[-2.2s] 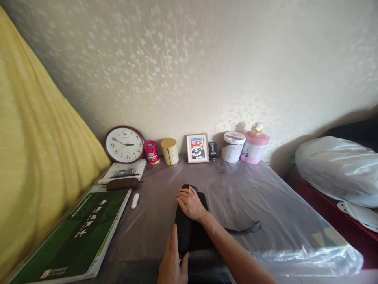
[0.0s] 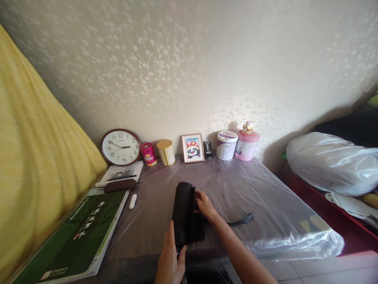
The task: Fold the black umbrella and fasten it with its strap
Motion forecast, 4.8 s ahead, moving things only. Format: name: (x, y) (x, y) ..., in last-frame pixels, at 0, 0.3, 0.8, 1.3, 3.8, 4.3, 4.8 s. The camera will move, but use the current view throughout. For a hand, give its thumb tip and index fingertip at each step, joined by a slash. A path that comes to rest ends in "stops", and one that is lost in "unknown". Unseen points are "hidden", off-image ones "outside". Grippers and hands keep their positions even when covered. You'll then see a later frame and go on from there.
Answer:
left hand: (179, 243)/(171, 222) (179, 243)/(171, 223) (179, 247)/(176, 222) (182, 244)/(183, 221) unknown
right hand: (195, 199)/(191, 194) (194, 195)/(189, 193) (189, 194)/(190, 188) (181, 197)/(191, 187) (191, 195)/(190, 193) (187, 199)/(190, 194) (185, 201)/(187, 197)

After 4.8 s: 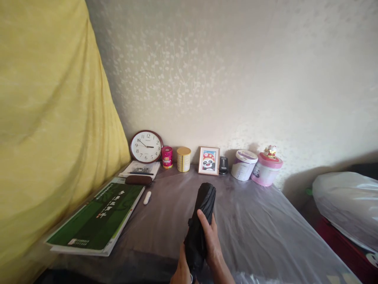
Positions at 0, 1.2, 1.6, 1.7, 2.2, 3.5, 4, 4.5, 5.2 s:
left hand: (195, 278)/(183, 244) (193, 281)/(186, 236) (199, 283)/(188, 236) (194, 283)/(184, 238) outside/(188, 240) (192, 262)/(185, 225) (185, 259)/(191, 228) (185, 259)/(193, 229) (184, 263)/(192, 235)
right hand: (201, 211)/(200, 208) (201, 211)/(200, 210) (199, 214)/(199, 212) (199, 214)/(200, 212) (202, 213)/(198, 213) (199, 217)/(200, 211) (200, 223)/(201, 213) (203, 234)/(202, 235) (192, 223)/(188, 225)

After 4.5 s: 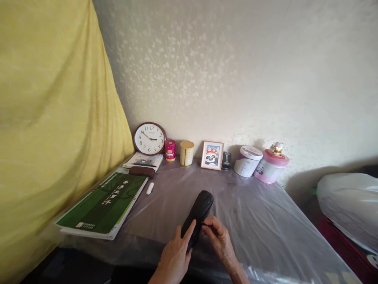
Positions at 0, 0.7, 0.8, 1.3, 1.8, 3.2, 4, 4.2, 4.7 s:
left hand: (186, 248)/(194, 221) (184, 251)/(192, 226) (185, 251)/(192, 225) (182, 250)/(189, 224) (186, 248)/(190, 226) outside (192, 245)/(197, 236) (194, 248)/(197, 229) (183, 251)/(192, 222)
right hand: (204, 226)/(203, 227) (193, 215)/(189, 216) (193, 215)/(189, 215) (195, 215)/(190, 212) (195, 217)/(191, 216) (196, 216)/(193, 216) (196, 217)/(194, 217) (197, 217)/(195, 218) (225, 227)/(223, 226)

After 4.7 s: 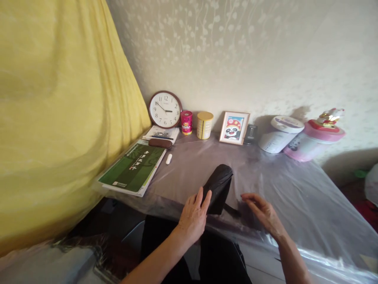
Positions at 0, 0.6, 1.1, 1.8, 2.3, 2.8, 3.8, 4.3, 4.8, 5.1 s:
black folding umbrella: (213, 193) (206, 189) (203, 188) (205, 187) (205, 185) (206, 184) (209, 176) (226, 187) (214, 183) (221, 187)
left hand: (202, 214)/(211, 192) (191, 197)/(195, 183) (192, 199)/(191, 181) (185, 198)/(187, 181) (185, 195)/(188, 178) (188, 196)/(187, 177) (198, 202)/(192, 202) (199, 210)/(195, 214) (208, 206)/(206, 200) (206, 210)/(209, 193)
right hand: (246, 201)/(244, 199) (253, 199)/(249, 198) (251, 205)/(243, 205) (248, 207)/(238, 208) (253, 209)/(241, 203) (253, 207)/(242, 203) unknown

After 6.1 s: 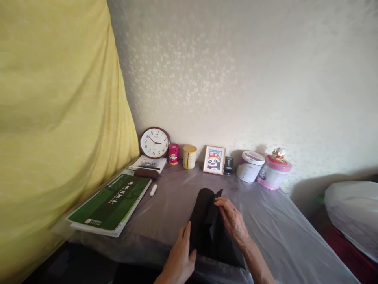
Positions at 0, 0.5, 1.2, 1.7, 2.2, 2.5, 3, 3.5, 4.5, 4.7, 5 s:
left hand: (191, 249)/(190, 222) (192, 253)/(196, 224) (190, 235)/(183, 221) (191, 229)/(191, 216) (202, 248)/(210, 228) (195, 250)/(202, 225) (195, 264)/(195, 231) (194, 253)/(195, 235) (193, 264)/(198, 226) stops
right hand: (222, 207)/(215, 204) (209, 197)/(203, 196) (209, 201)/(205, 199) (228, 213)/(224, 209) (221, 205)/(207, 196) (215, 203)/(206, 202) (201, 195)/(195, 197) (196, 202)/(192, 200) (208, 194)/(206, 190) (232, 204)/(232, 200) (234, 224)/(235, 221)

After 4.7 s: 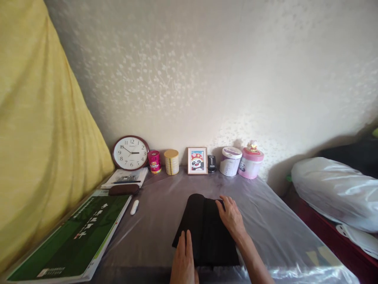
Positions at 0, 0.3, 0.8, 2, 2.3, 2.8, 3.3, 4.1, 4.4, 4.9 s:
left hand: (188, 278)/(188, 233) (188, 275)/(188, 233) (188, 277)/(188, 236) (182, 261)/(178, 244) (193, 252)/(188, 236) (185, 263)/(189, 237) (184, 269)/(190, 232) (185, 263)/(188, 229) (185, 262)/(187, 230) (184, 263)/(185, 236)
right hand: (218, 202)/(218, 197) (222, 222)/(223, 218) (194, 212)/(197, 217) (185, 217)/(179, 217) (181, 221)/(176, 222) (184, 222)/(179, 224) (186, 206)/(182, 209) (222, 213)/(221, 214) (210, 210)/(208, 209) (187, 207)/(188, 203)

